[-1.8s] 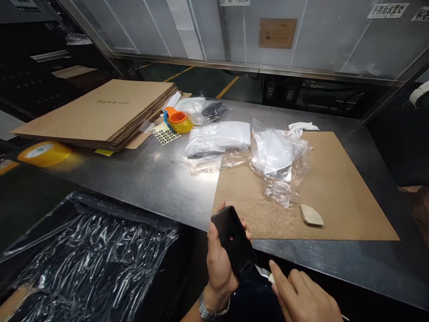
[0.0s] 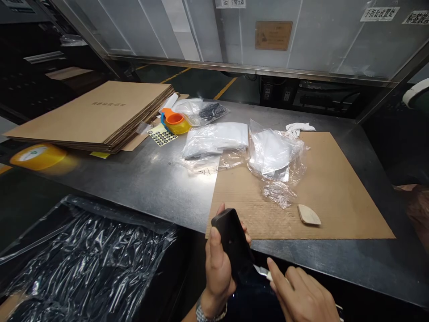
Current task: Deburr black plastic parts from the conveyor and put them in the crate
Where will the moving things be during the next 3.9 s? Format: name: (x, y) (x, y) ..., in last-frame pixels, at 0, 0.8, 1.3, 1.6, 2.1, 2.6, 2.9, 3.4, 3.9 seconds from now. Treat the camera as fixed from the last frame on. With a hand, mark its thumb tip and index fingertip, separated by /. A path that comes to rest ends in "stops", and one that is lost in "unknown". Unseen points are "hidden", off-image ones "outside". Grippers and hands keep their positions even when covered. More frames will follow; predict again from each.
black plastic housing: (234, 245) (236, 247) (238, 246) (242, 248) (241, 249) (257, 260) (259, 264) (270, 283) (258, 272)
utility knife: (268, 276) (269, 278) (275, 274) (279, 271) (280, 274) (264, 279) (262, 279) (284, 246) (298, 244)
left hand: (215, 226)/(221, 206) (218, 229)/(226, 207) (221, 222)/(230, 204) (226, 224)/(233, 207) (223, 222)/(232, 207) (250, 226)/(268, 242) (254, 228)/(272, 245) (264, 243)/(281, 261) (253, 234)/(268, 235)
right hand: (276, 281)/(270, 260) (273, 281)/(275, 295) unknown

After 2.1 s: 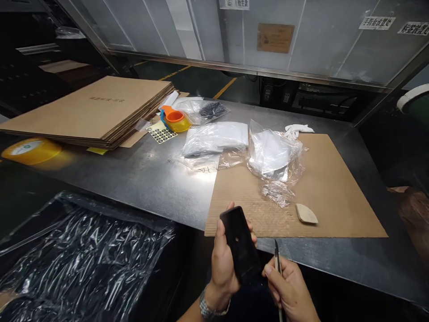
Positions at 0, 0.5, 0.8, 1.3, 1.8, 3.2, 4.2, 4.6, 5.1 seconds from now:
black plastic housing: (241, 245) (256, 256) (258, 260) (269, 279) (257, 269) (263, 271) (265, 280) (262, 264) (264, 214)
utility knife: (279, 270) (263, 275) (261, 275) (285, 244) (298, 242) (291, 249) (291, 236) (309, 217) (313, 192)
left hand: (224, 219)/(232, 205) (250, 224)/(267, 240) (254, 226)/(271, 242) (263, 240)/(280, 258) (252, 231)/(267, 233) (257, 238)/(261, 229) (259, 239)/(284, 269) (257, 227)/(279, 253) (258, 196)/(260, 192)
right hand: (264, 262)/(266, 279) (255, 281)/(268, 291) (250, 289)/(269, 291) (271, 249)/(269, 240) (278, 241)/(278, 247) (271, 245)/(271, 250) (275, 234)/(276, 248) (298, 211)/(298, 222) (314, 198)/(311, 195)

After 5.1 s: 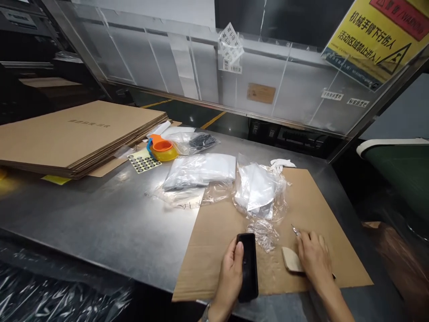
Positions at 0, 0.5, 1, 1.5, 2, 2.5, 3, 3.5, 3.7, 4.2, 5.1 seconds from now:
black plastic housing: (247, 266) (249, 251) (249, 255) (249, 255) (249, 255) (249, 255) (249, 255) (256, 294) outside (228, 320) (238, 283)
utility knife: (298, 235) (301, 240) (305, 244) (309, 249) stops
small clear plastic bag: hidden hidden (259, 200) (260, 197) (268, 197) (264, 213) (236, 240) (213, 256) (217, 260) (209, 267) (232, 277)
left hand: (241, 243)/(244, 234) (239, 245)/(238, 231) (246, 231)/(251, 219) (265, 218)/(267, 207) (270, 207)/(275, 206) (257, 215)/(254, 226) (207, 242)/(216, 235) (213, 269)/(221, 260) (217, 269)/(225, 263) (221, 290)/(227, 270) outside/(255, 306)
right hand: (299, 239)/(297, 235) (260, 214)/(261, 214) (261, 209)/(264, 209) (267, 201)/(268, 204) (281, 194)/(280, 199) (271, 217)/(277, 224) (260, 245)/(259, 248) (261, 299)/(254, 299) outside (240, 317)/(235, 304) (253, 291)/(251, 276)

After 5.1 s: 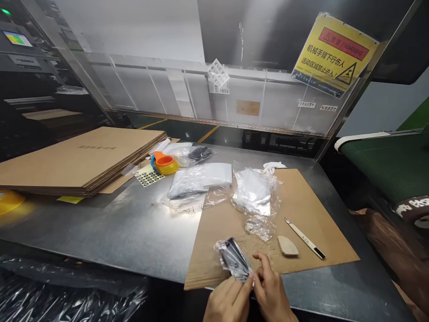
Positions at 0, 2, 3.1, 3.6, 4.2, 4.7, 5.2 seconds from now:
black plastic housing: (239, 264) outside hidden hidden hidden hidden hidden
small clear plastic bag: (233, 259) outside hidden hidden hidden hidden hidden
black plastic housing: hidden outside outside (299, 214) (244, 290) outside outside
beige wedge-shaped scraper block: (288, 246) (288, 246) (288, 246) (288, 246) (285, 249) (252, 302) outside

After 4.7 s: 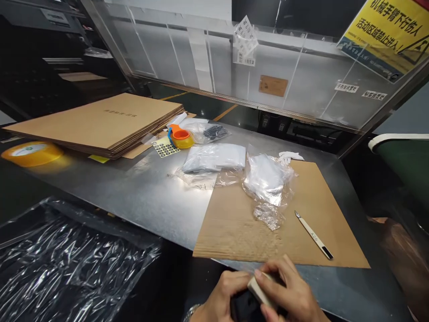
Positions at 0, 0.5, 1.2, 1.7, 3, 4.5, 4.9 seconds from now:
black plastic housing: (246, 306) (245, 301) (244, 294) (245, 295) (237, 283) (236, 269) (248, 266)
beige wedge-shaped scraper block: (261, 291) (243, 309) (289, 240) (295, 239) (267, 267) (275, 272) (286, 236)
right hand: (256, 306)/(246, 278) (256, 309)/(245, 291) (288, 242)/(287, 232) (274, 258)/(268, 248) (268, 282)/(259, 261) (278, 274)/(275, 261) (280, 250)/(280, 234)

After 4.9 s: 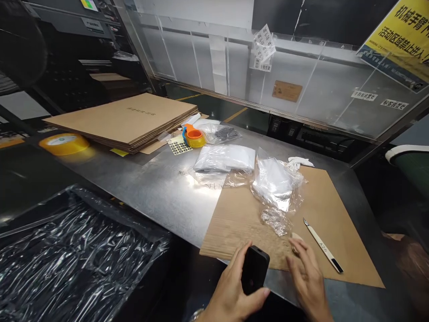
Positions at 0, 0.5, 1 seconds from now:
black plastic housing: (254, 271) (260, 291) (263, 284)
left hand: (262, 291)/(251, 241) (267, 307)/(260, 256) (268, 302)/(265, 254)
right hand: (289, 257)/(289, 241) (274, 288)/(269, 282) (279, 276)/(277, 278)

